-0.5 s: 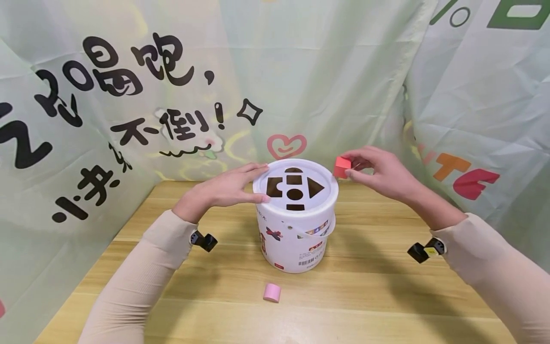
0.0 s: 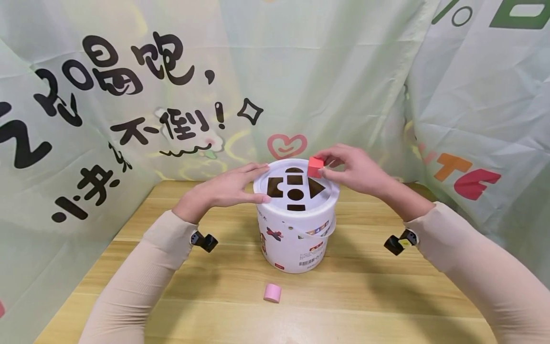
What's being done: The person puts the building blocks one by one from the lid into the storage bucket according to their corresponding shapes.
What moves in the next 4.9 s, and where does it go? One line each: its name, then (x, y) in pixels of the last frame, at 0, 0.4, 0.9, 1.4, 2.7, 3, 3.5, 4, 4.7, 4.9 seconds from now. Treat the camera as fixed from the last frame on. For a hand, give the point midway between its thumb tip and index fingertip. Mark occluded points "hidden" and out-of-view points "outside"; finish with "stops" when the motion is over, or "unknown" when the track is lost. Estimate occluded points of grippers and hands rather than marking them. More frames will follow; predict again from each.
red cube block: (315, 168) (300, 172) (294, 176) hidden hidden hidden hidden hidden hidden hidden
right hand: (322, 166) (306, 170) (301, 175) (304, 175) (334, 185) stops

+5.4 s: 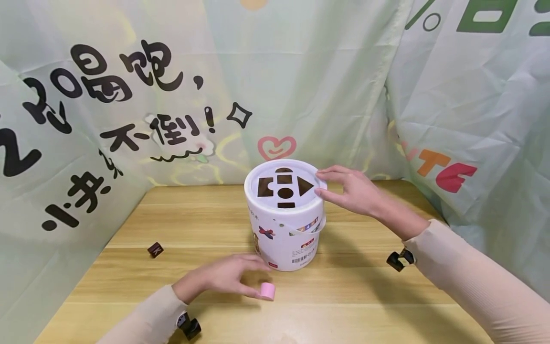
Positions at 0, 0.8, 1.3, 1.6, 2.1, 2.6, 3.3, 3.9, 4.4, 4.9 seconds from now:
pink half-cylinder block: (267, 291) (268, 291) (269, 285) (272, 275) (274, 258) (277, 233) (278, 176) (282, 156) stops
left hand: (272, 285) (275, 296) (275, 293) (279, 283) (282, 265) (286, 239) (286, 179) (290, 156) (293, 157) (286, 158)

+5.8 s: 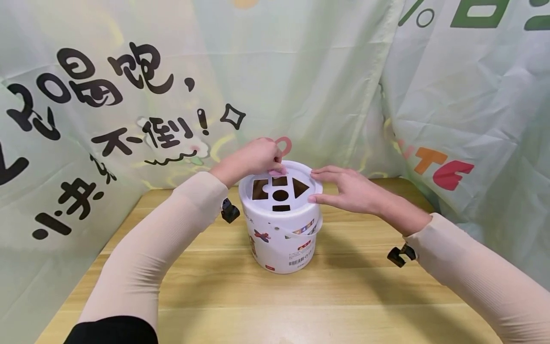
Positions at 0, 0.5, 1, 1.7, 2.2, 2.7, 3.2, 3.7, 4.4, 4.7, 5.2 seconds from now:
dark brown rectangular block: (150, 255) (150, 255) (150, 255) (150, 255) (150, 255) (150, 255) (150, 255) (153, 254) (167, 238) (174, 225) (190, 208)
left hand: (286, 171) (285, 167) (263, 169) (222, 189) (196, 210) (170, 233) (161, 249) (159, 255) (173, 236) (181, 223) (196, 205)

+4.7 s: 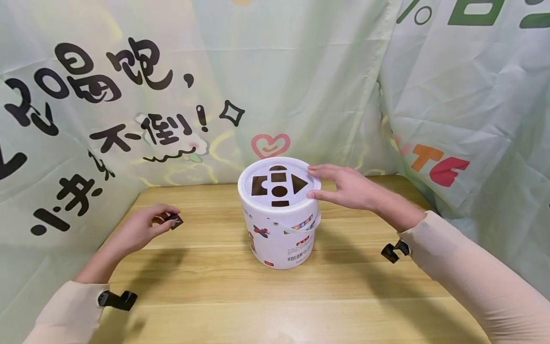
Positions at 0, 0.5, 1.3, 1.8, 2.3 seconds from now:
dark brown rectangular block: (174, 221) (191, 203) (243, 186) (271, 193) (281, 199)
left hand: (180, 220) (196, 201) (253, 186) (282, 193) (291, 199)

